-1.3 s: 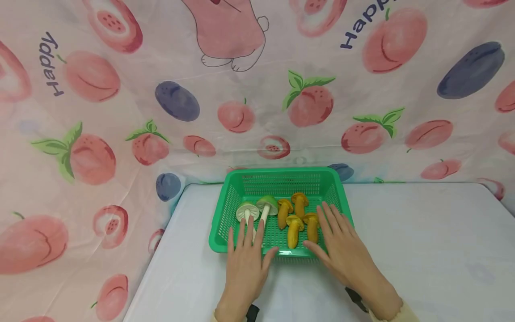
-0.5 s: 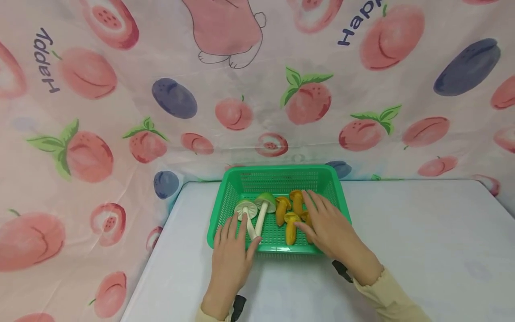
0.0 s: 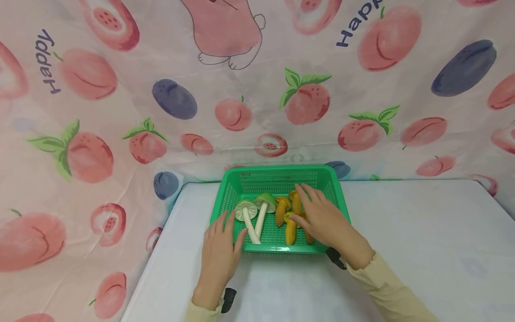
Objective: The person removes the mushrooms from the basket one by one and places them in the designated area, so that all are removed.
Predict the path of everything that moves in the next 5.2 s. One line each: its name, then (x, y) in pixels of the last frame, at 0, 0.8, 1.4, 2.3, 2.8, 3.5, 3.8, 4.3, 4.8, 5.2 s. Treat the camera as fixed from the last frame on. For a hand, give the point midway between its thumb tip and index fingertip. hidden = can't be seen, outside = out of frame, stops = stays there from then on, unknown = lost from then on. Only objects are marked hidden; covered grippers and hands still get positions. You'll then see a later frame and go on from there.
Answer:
orange-brown mushroom: (296, 201) (296, 201) (296, 201) (296, 201) (295, 199) (297, 198) (297, 197) (298, 197) (299, 190) (305, 188)
left hand: (242, 220) (230, 213) (225, 206) stops
right hand: (294, 200) (292, 194) (293, 190) (293, 190) (296, 195) (295, 198) (295, 196) (297, 192) (297, 185) (300, 183)

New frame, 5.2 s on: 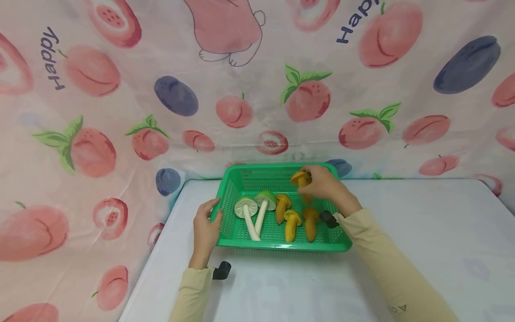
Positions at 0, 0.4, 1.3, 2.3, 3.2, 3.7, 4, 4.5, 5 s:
orange-brown mushroom: (303, 184) (317, 182) (340, 183) (355, 191) stops
right hand: (300, 180) (314, 179) (336, 180) (354, 187) (357, 193) (356, 192) (355, 191) (354, 183) (345, 174)

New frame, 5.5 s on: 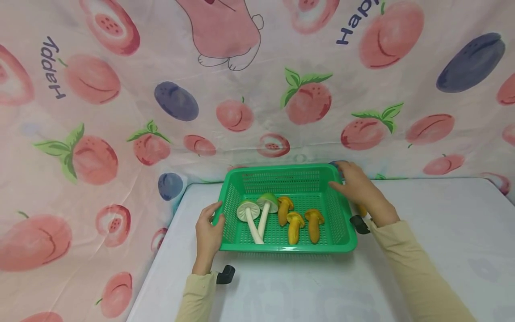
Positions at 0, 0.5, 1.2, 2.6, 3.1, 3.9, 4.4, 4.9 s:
orange-brown mushroom: (284, 209) (284, 209) (284, 209) (284, 210) (282, 210) (283, 204) (290, 202) (300, 196)
right hand: (332, 174) (315, 180) (301, 186) (283, 198) (283, 199) (284, 193) (290, 190) (301, 186)

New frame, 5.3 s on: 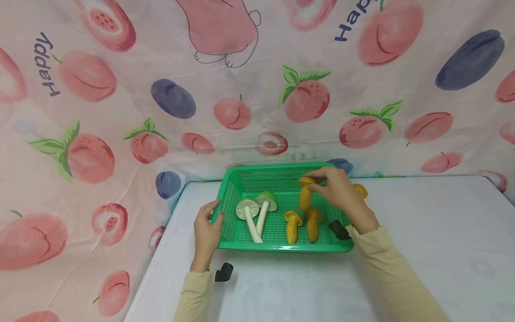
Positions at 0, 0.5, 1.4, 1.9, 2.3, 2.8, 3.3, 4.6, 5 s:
orange-brown mushroom: (305, 193) (316, 192) (342, 187) (355, 184) (363, 190) (373, 196) stops
right hand: (307, 182) (319, 179) (347, 177) (360, 174) (368, 179) (376, 185) (380, 189) (376, 186) (377, 183)

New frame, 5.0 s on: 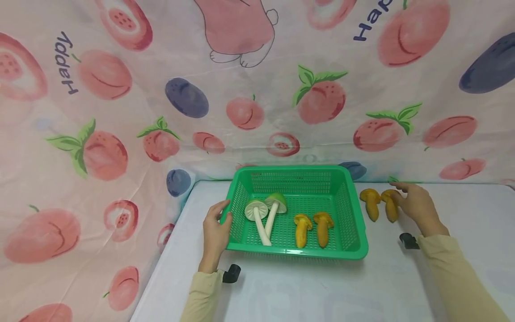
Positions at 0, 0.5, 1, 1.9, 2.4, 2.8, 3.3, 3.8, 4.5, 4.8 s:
right hand: (391, 188) (384, 187) (367, 186) (345, 188) (335, 189) (324, 191) (309, 198) (300, 204) (295, 213) (299, 217)

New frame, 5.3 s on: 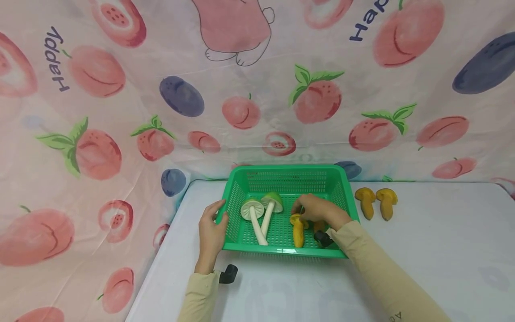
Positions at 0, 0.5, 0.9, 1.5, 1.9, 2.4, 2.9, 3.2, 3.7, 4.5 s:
yellow mushroom: (298, 229) (299, 227) (305, 224) (321, 218) (337, 214) (354, 209) (375, 208) (382, 213) (396, 214) (410, 214)
right hand: (295, 217) (296, 212) (301, 210) (320, 204) (336, 200) (354, 195) (376, 194) (383, 198) (398, 202) (410, 200)

